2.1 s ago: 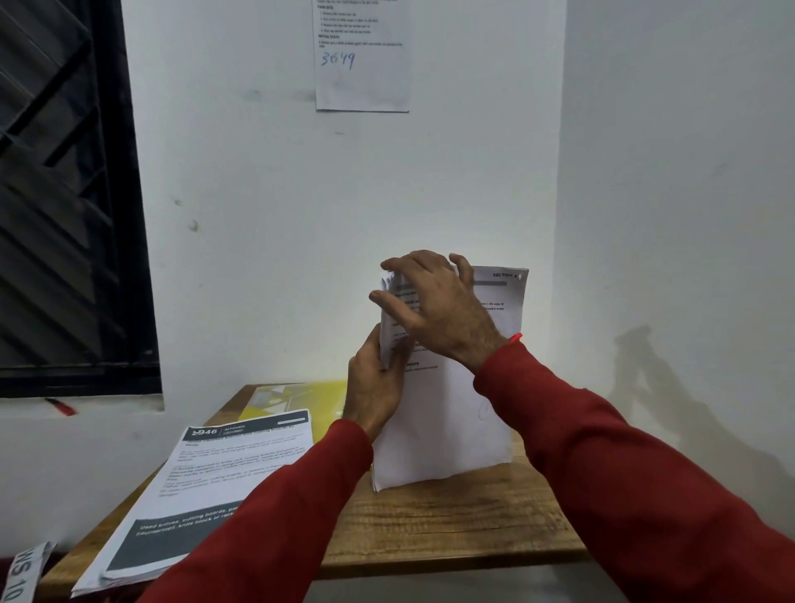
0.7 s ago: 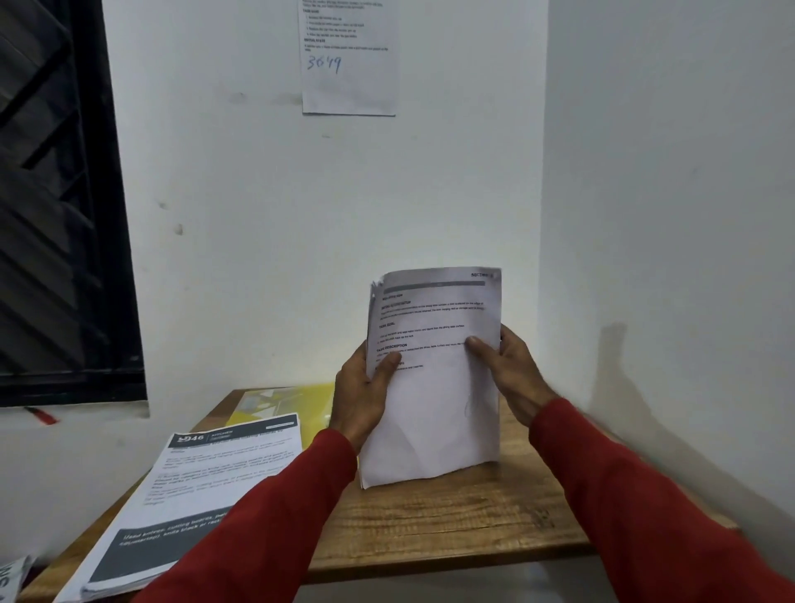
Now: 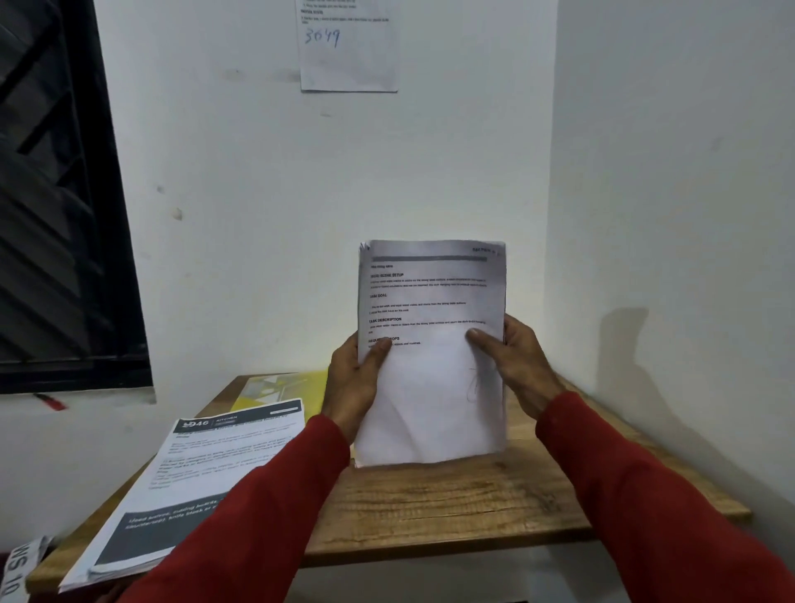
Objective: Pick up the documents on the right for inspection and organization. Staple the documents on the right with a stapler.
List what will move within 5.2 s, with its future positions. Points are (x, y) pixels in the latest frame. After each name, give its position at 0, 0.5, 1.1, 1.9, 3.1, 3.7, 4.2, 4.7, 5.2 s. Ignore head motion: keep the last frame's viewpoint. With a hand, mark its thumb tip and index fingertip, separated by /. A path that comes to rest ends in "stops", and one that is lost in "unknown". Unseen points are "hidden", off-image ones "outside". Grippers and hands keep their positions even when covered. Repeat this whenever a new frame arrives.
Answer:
white document packet with circled mark: (431, 353) (413, 428) (409, 439) (412, 448) (378, 468) (347, 438) (347, 451) (388, 473) (395, 472)
small blue and silver stapler: hidden hidden hidden hidden hidden hidden (443, 406) (412, 324) (365, 366)
left hand: (386, 341)/(392, 335) (363, 379)/(369, 373) (348, 368)/(346, 350) (353, 379)/(353, 361) (320, 407)/(316, 408) (291, 392)/(293, 396) (298, 394)/(298, 398) (334, 398)/(339, 403) (339, 398)/(341, 408)
right hand: (470, 332)/(465, 315) (441, 399)/(435, 386) (438, 394)/(429, 396) (445, 394)/(433, 395) (417, 393)/(416, 392) (397, 417)/(414, 412) (444, 408)/(446, 399) (417, 332)/(413, 326) (368, 368)/(363, 358)

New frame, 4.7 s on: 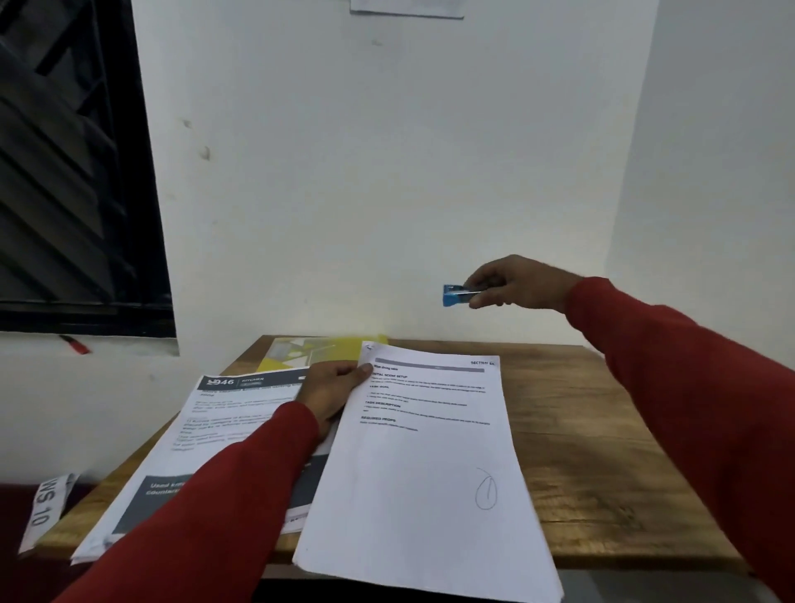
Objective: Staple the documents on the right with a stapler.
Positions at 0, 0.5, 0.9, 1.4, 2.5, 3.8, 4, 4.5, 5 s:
white document packet with circled mark: (429, 458) (429, 457) (429, 458) (429, 462) (431, 456) (288, 420) (258, 457) (251, 463) (255, 466)
document packet with dark gray bands: (217, 445) (217, 445) (217, 445) (217, 445) (217, 445) (217, 445) (217, 445) (217, 445) (233, 390)
small blue and silver stapler: (465, 295) (403, 337) (404, 342) (401, 347) hidden (493, 380) stops
left hand: (372, 370)/(377, 376) (377, 371)/(380, 381) (378, 371)/(377, 386) (380, 370)/(381, 380) (373, 371)/(378, 379) (231, 370)/(233, 365) (197, 409)/(197, 402) (195, 401)/(171, 430) (200, 415)/(178, 391)
right hand: (473, 305)/(468, 297) (411, 340)/(406, 329) (410, 347)/(403, 338) (408, 348)/(400, 341) (495, 379)/(503, 379) (362, 356)/(368, 358) (334, 386)/(344, 388) (323, 395)/(343, 391) (310, 414)/(323, 400)

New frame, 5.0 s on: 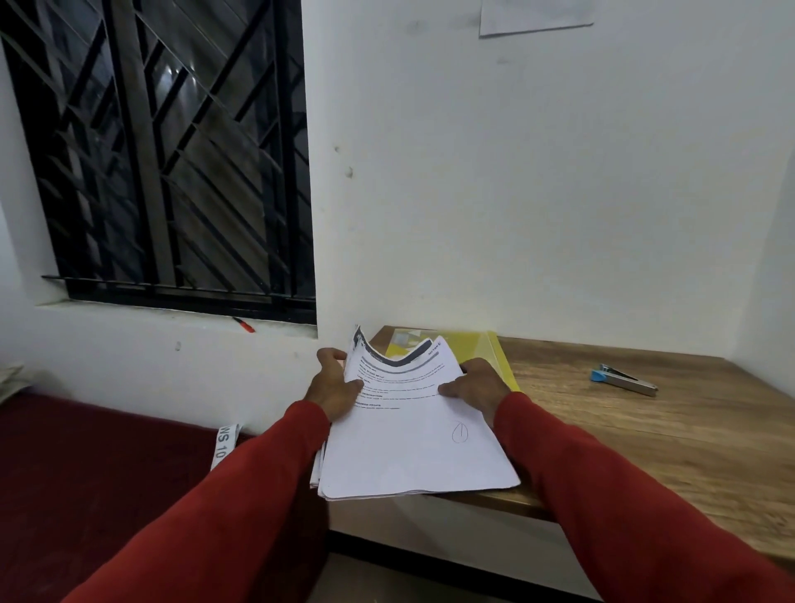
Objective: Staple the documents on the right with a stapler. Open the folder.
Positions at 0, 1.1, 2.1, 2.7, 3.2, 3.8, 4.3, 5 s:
white document packet with circled mark: (410, 420) (574, 319) (673, 421) stops
yellow plastic snap folder: (457, 352) (457, 352) (465, 368) (415, 395) (410, 396) (410, 397) (420, 395) (429, 396)
left hand: (357, 381)/(341, 361) (504, 301)/(492, 296) (496, 398)/(473, 384) (440, 384)/(442, 378) (441, 386)/(445, 382) (443, 388)/(442, 381) (442, 387)/(442, 382) (470, 405)/(448, 394)
right hand: (439, 391)/(448, 382) (608, 309)/(609, 292) (587, 381)/(581, 368) (466, 385)/(443, 379) (457, 390)/(446, 381) (459, 391)/(460, 388) (520, 379)/(510, 379) (490, 402)/(489, 389)

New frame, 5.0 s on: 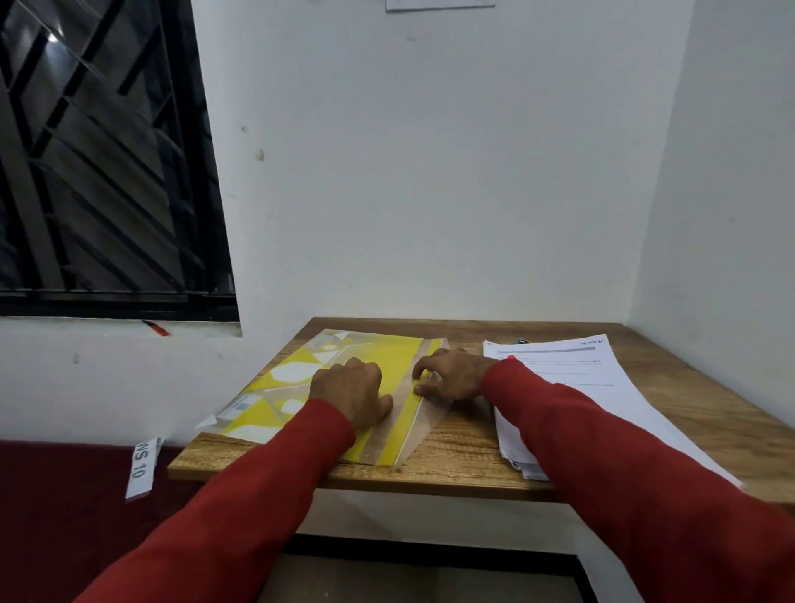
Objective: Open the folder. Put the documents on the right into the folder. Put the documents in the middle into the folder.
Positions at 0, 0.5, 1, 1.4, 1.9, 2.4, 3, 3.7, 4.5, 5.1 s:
white document packet with circled mark: (581, 392) (581, 392) (581, 392) (573, 405) (608, 394) (593, 372) (488, 386) (397, 382) (361, 389) hidden
yellow plastic snap folder: (338, 389) (336, 386) (331, 388) (340, 388) (348, 385) (348, 386) (337, 377) (350, 381) (352, 392) (361, 394)
left hand: (392, 392)/(371, 383) (404, 412)/(376, 394) (392, 406)/(377, 387) (395, 407)/(367, 405) (399, 408)/(363, 394) (380, 409)/(355, 412) (361, 376)/(347, 407) (396, 387)/(373, 399) (319, 371)/(323, 380) (385, 379)/(379, 378)
right hand: (414, 386)/(414, 373) (413, 366)/(422, 351) (421, 349)/(425, 343) (575, 382)/(599, 370) (626, 362)/(636, 344) (623, 342)/(622, 327) (511, 364)/(503, 363) (430, 353)/(433, 354) (428, 359)/(431, 356) (558, 359)/(582, 345)

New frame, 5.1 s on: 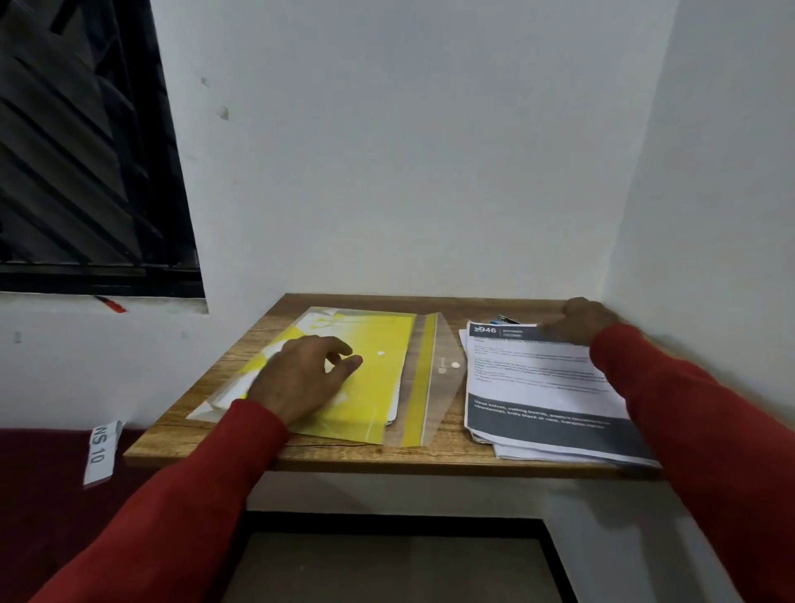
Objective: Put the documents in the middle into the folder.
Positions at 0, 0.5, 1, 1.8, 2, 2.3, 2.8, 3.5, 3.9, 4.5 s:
document packet with dark gray bands: (544, 385) (576, 384) (593, 343) (517, 374) (508, 383) (521, 388) (448, 352) (405, 372) (383, 363) (391, 354)
yellow plastic snap folder: (338, 373) (340, 367) (334, 367) (327, 361) (326, 361) (326, 356) (318, 354) (312, 360) (316, 361) (317, 353)
left hand: (364, 357)/(358, 356) (447, 369)/(428, 355) (382, 374)/(369, 375) (362, 362)/(350, 371) (352, 353)/(344, 362) (338, 342)/(332, 351) (354, 346)/(344, 353) (365, 347)/(354, 354) (372, 346)/(361, 353) (378, 343)/(368, 349)
right hand: (538, 336)/(560, 322) (592, 362)/(597, 349) (607, 273)/(612, 270) (509, 340)/(518, 337) (504, 340)/(498, 346) (506, 341)/(495, 346) (479, 321)/(478, 326) (457, 334)/(447, 332) (417, 345)/(411, 339) (433, 323)/(429, 321)

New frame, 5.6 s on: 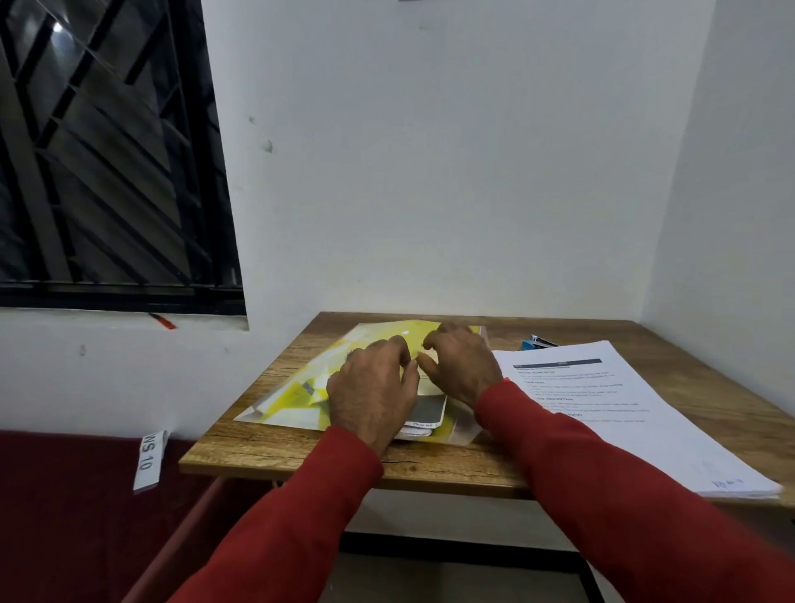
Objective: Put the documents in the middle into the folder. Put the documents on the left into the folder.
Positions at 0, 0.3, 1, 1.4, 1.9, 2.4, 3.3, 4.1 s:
document packet with dark gray bands: (412, 385) (418, 370) (415, 370) (417, 381) (413, 379) (388, 376) (388, 376) hidden
white document packet with blue handwriting: (602, 404) (602, 404) (602, 404) (602, 404) (602, 404) (595, 415) (634, 394) (487, 380)
yellow plastic snap folder: (354, 375) (356, 378) (354, 380) (360, 380) (360, 377) (364, 381) (372, 383) (363, 374)
left hand: (412, 351)/(403, 355) (408, 346)/(399, 348) (409, 350)/(399, 353) (414, 358)/(405, 363) (414, 359)/(403, 368) (422, 370)/(410, 376) (436, 378)/(425, 382) (413, 354)/(402, 358)
right hand: (417, 348)/(430, 353) (399, 377)/(405, 386) (419, 408)/(418, 410) (442, 368)/(454, 382) (430, 377)/(441, 354) (568, 375)/(599, 366) (634, 352)/(627, 342) (504, 354)/(494, 356)

